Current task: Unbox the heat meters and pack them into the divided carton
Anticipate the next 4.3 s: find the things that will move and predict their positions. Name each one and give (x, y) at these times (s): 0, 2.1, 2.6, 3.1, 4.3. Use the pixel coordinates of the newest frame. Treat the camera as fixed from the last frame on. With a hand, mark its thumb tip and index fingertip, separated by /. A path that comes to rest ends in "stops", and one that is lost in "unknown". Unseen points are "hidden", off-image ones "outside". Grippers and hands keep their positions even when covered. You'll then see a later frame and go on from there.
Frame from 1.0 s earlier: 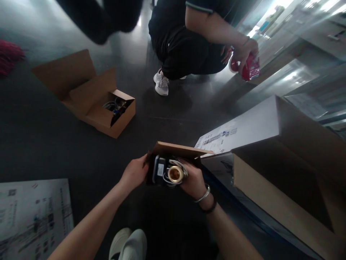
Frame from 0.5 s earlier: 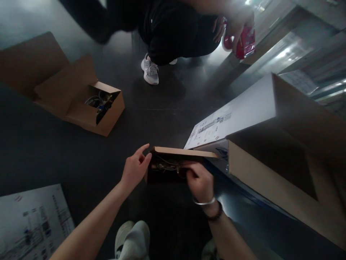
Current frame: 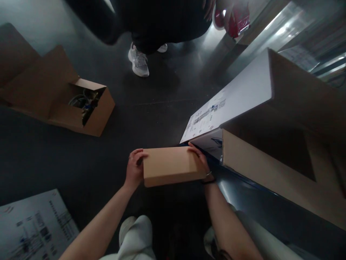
small brown cardboard box: (172, 166) outside hidden hidden hidden
small brown cardboard box: (73, 105) (73, 105) (70, 113) (111, 131) (140, 154)
blue heat meter with brass pipe and cables: (85, 103) (85, 103) (81, 104) (119, 129) (164, 154)

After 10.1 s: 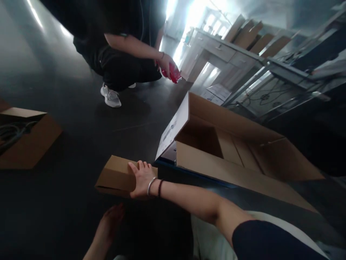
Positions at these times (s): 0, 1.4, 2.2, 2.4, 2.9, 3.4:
small brown cardboard box: (123, 177) (219, 133) hidden hidden hidden hidden
small brown cardboard box: (24, 139) (24, 139) outside outside (120, 184) (143, 195)
blue heat meter with brass pipe and cables: (14, 134) (14, 134) (14, 134) (15, 139) (126, 181) (147, 191)
left hand: (118, 213)/(118, 207) (127, 211)/(126, 196) (41, 152)/(37, 143) (32, 148)/(36, 151) (121, 212)/(127, 198) (120, 219)/(119, 200)
right hand: (129, 202)/(129, 166) (232, 131)/(228, 131) unknown

